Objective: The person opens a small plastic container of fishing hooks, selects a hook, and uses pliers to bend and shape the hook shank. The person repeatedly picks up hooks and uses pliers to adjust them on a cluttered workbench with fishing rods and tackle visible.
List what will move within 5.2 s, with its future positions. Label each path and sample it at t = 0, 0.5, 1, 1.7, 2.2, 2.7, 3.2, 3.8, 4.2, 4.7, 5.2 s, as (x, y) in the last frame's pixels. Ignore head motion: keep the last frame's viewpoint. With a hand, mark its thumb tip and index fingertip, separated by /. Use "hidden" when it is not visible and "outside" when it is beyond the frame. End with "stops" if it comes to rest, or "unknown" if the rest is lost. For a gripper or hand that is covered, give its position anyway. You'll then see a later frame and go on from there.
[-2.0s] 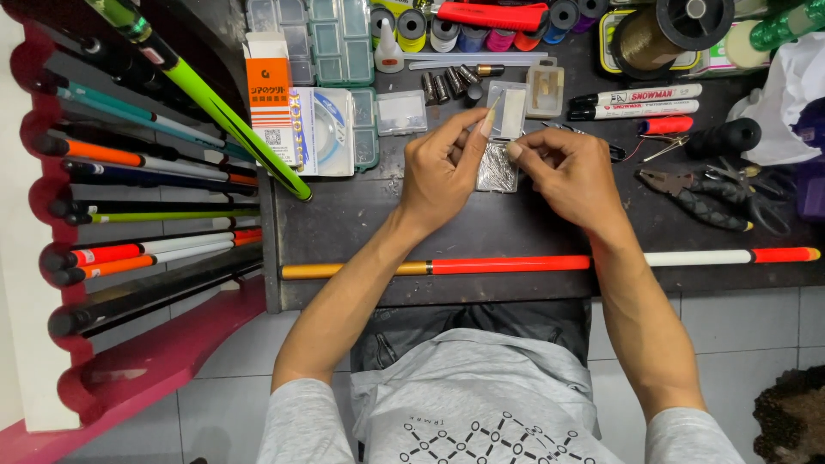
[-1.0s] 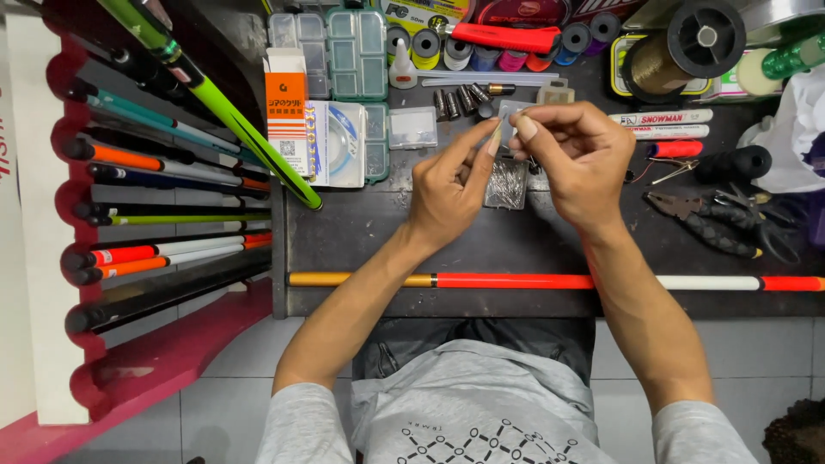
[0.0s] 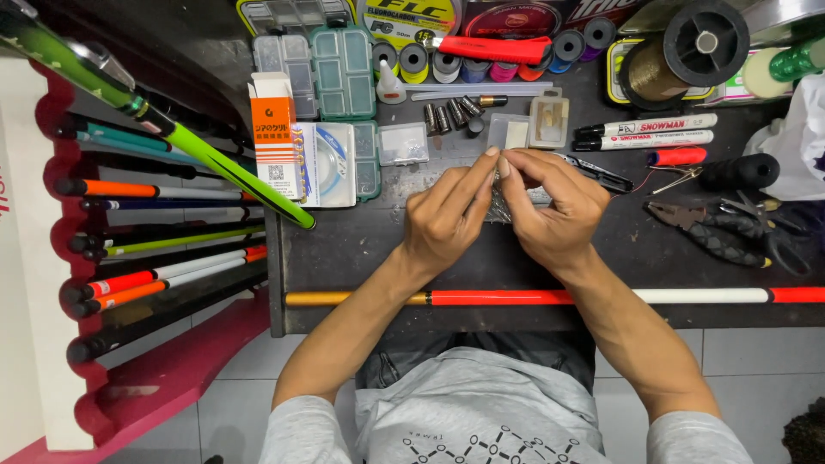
rusty pliers with black handles: (704, 228) (704, 228) (704, 228) (704, 228) (704, 228) (704, 228) (704, 228) (704, 228) (701, 229) (699, 230) (720, 232)
small silver fishing hook: (500, 153) (501, 159) (496, 156) (495, 153) (500, 167) (498, 167) (501, 163) (487, 155) (480, 148) (490, 165) (493, 168)
left hand: (488, 176)/(497, 153) (486, 175)/(494, 149) (473, 170)/(487, 146) (476, 171)/(487, 148) (491, 188)/(504, 168) (488, 186)/(504, 166) (479, 186)/(496, 167) (475, 176)/(486, 149) (472, 175)/(472, 155) (481, 191)/(484, 173) (486, 197)/(488, 170)
right hand: (503, 158)/(502, 154) (525, 160)/(512, 158) (521, 162)/(513, 163) (524, 163)/(515, 146) (508, 176)/(505, 152) (509, 175)/(503, 162) (506, 171)/(499, 167) (510, 165)/(502, 166) (652, 183)/(655, 178) (698, 252)/(708, 206) (699, 246)/(715, 206)

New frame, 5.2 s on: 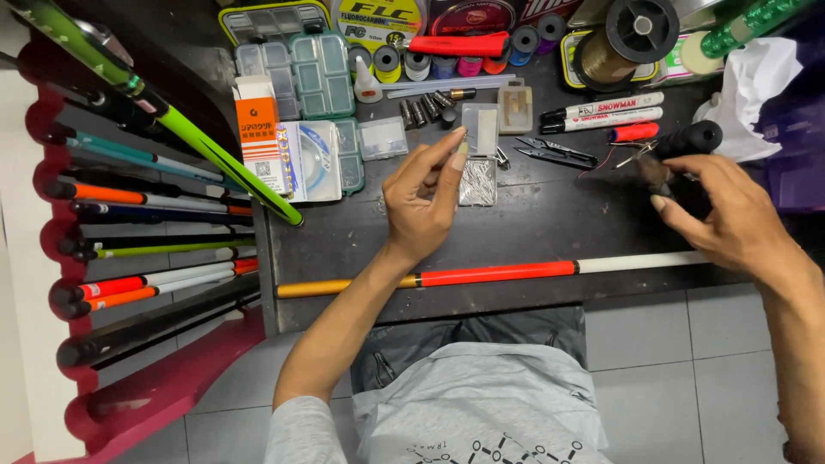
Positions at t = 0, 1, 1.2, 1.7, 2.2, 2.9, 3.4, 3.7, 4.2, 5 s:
rusty pliers with black handles: (678, 188) (490, 214) (465, 204) (464, 198) (473, 200) (481, 202) (495, 202) (521, 219) (557, 250) (556, 246)
long thin metal needle: hidden (416, 170) (423, 188) (442, 194) (436, 186) (433, 187) (430, 206) hidden hidden hidden
small silver fishing hook: (465, 131) (405, 107) (408, 110) (439, 118) (425, 104) (408, 104) (408, 115) (437, 189) (475, 227) (490, 237)
left hand: (462, 160)/(461, 133) (408, 132)/(406, 111) (414, 135)/(412, 114) (440, 141)/(441, 123) (429, 129)/(427, 109) (412, 126)/(408, 105) (417, 146)/(409, 119) (438, 212)/(427, 188) (469, 242)/(460, 225) (476, 251)/(473, 236)
right hand: (661, 203)/(670, 165) (463, 235)/(461, 214) (440, 225)/(446, 205) (441, 223)/(439, 185) (447, 226)/(453, 201) (446, 237)/(457, 201) (473, 221)/(466, 192) (515, 230)/(499, 203) (551, 252)/(598, 260) (539, 274)/(603, 262)

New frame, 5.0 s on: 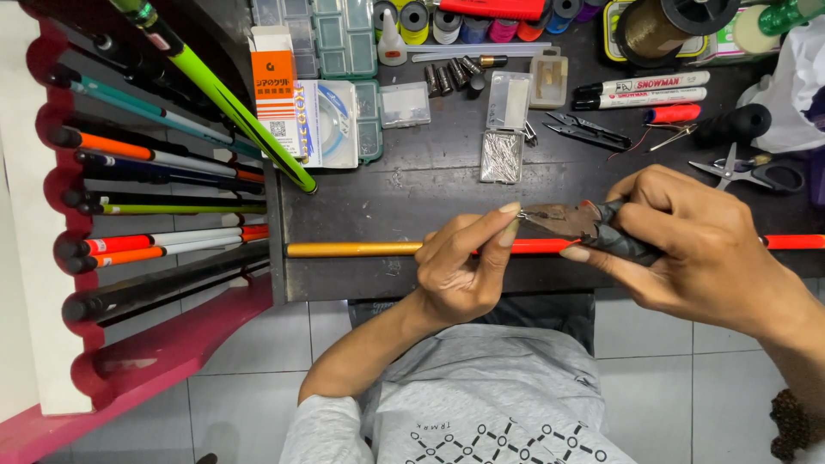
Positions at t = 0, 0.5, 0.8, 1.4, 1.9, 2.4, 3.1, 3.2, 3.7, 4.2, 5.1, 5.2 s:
rusty pliers with black handles: (598, 227) (599, 234) (610, 240) (637, 241) (614, 264) (619, 250) (625, 248) (623, 249) (610, 263) (616, 261) (648, 254) (653, 253)
small silver fishing hook: (522, 214) (521, 224) (527, 228) (544, 225) (542, 239) (545, 235) (541, 236) (539, 233) (545, 240) (549, 238) (595, 231) (602, 229)
left hand: (506, 227)/(506, 211) (501, 236)/(503, 220) (505, 232)/(513, 226) (523, 226)/(539, 222) (519, 229)/(538, 235) (517, 228)/(537, 230) (511, 227)/(526, 228) (514, 227)/(528, 228) (517, 231)/(541, 234) (528, 231)/(545, 233) (483, 206)/(506, 208) (485, 205)/(504, 203)
right hand: (571, 256)/(644, 247) (578, 266)/(642, 250) (604, 237)/(670, 259) (658, 241)/(705, 268) (586, 291)/(636, 295) (611, 240)/(665, 266) (614, 235)/(677, 271) (595, 259)/(669, 275) (583, 288)/(649, 295) (582, 284)/(649, 285) (650, 261)/(627, 252) (658, 260)/(632, 252)

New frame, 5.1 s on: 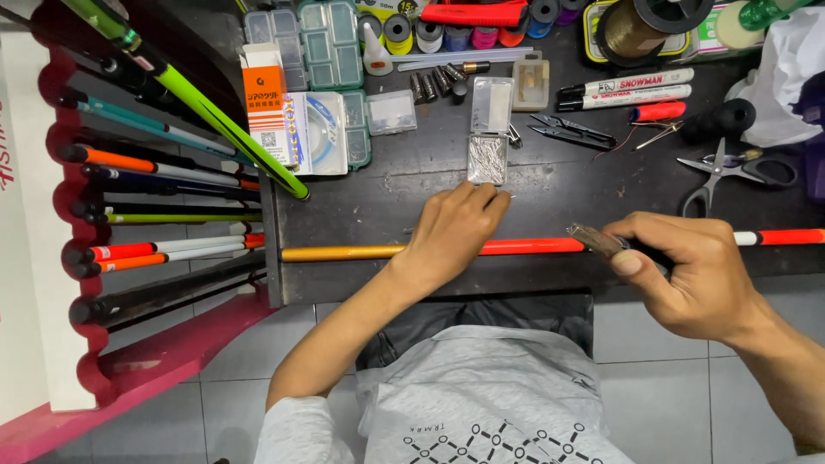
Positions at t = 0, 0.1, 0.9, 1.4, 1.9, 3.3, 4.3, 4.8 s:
rusty pliers with black handles: (621, 250) (627, 248) (669, 243) (670, 239) (656, 237) (527, 249) (541, 224) (562, 212)
small translucent case with hang tab: (530, 84) (530, 84) (541, 86) (547, 87) (573, 87) (432, 208) (476, 166) (406, 176)
small silver fishing hook: (570, 228) (577, 226) (631, 212) (632, 209) (620, 207) (465, 234) (491, 188) (504, 166)
left hand: (469, 207)/(490, 209) (472, 207)/(490, 205) (529, 102)/(552, 66) (517, 100)/(552, 52) (557, 125)/(597, 49) (463, 211)/(484, 199) (502, 168)/(476, 168) (442, 176)/(400, 148)
right hand: (620, 256)/(604, 249) (628, 255)/(609, 248) (678, 243)/(651, 261) (677, 240)/(649, 255) (663, 238)/(638, 252) (513, 256)/(519, 246) (511, 221)/(527, 229) (532, 217)/(584, 219)

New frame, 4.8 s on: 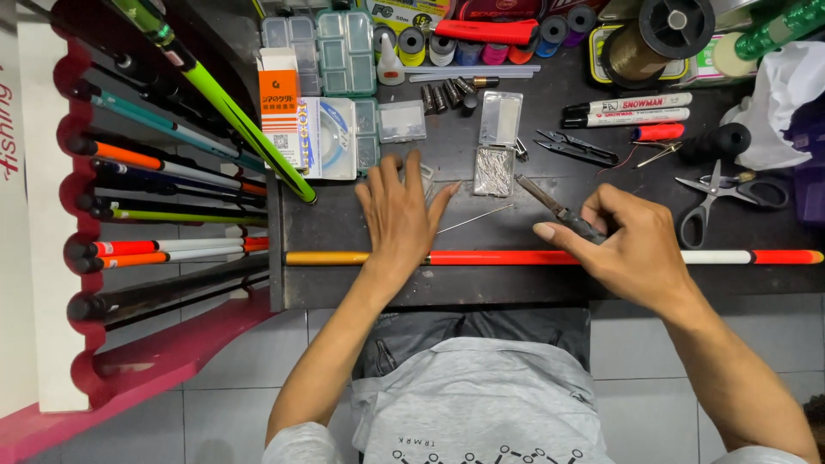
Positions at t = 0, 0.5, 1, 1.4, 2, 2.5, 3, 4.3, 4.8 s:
rusty pliers with black handles: (575, 223) (576, 245) (553, 252) (555, 243) (556, 235) (559, 248) (559, 256) (599, 226) (586, 189)
small silver fishing hook: (518, 177) (526, 201) (513, 215) (501, 220) (496, 215) (503, 235) (503, 241) hidden hidden
left hand: (455, 184)/(414, 155) (529, 222)/(518, 196) (515, 220)/(511, 207) (494, 220)/(493, 213) (489, 216)/(488, 210) (494, 231)/(497, 225) (494, 237)/(496, 234) (433, 165)/(449, 160) (434, 224)/(453, 226)
right hand: (545, 227)/(597, 231) (541, 252)/(606, 274) (527, 268)/(557, 295) (520, 257)/(562, 272) (537, 237)/(587, 264) (531, 260)/(584, 270) (530, 269)/(590, 283) (572, 230)/(609, 247) (580, 204)/(611, 207)

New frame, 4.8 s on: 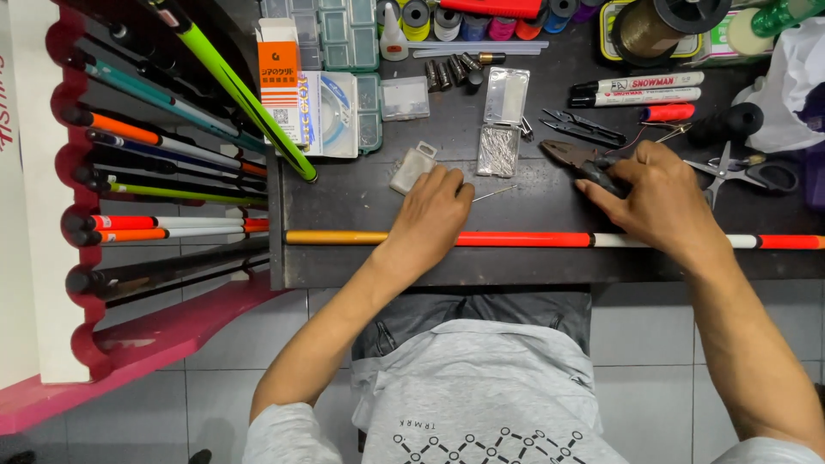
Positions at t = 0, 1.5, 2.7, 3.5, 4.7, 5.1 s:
rusty pliers with black handles: (592, 170) (626, 169) stops
small silver fishing hook: hidden (495, 146) (514, 45) (505, 76) (501, 79) (512, 81)
left hand: (436, 205)/(456, 206) (463, 166)/(478, 155) (479, 78)/(489, 52) (493, 91)/(503, 63) (483, 99)/(494, 79) (500, 104)/(506, 76)
right hand: (585, 186)/(617, 189) (501, 147)/(508, 149) (524, 55)/(523, 39) (512, 81)/(524, 73) (538, 68)/(538, 67) (518, 90)/(511, 68)

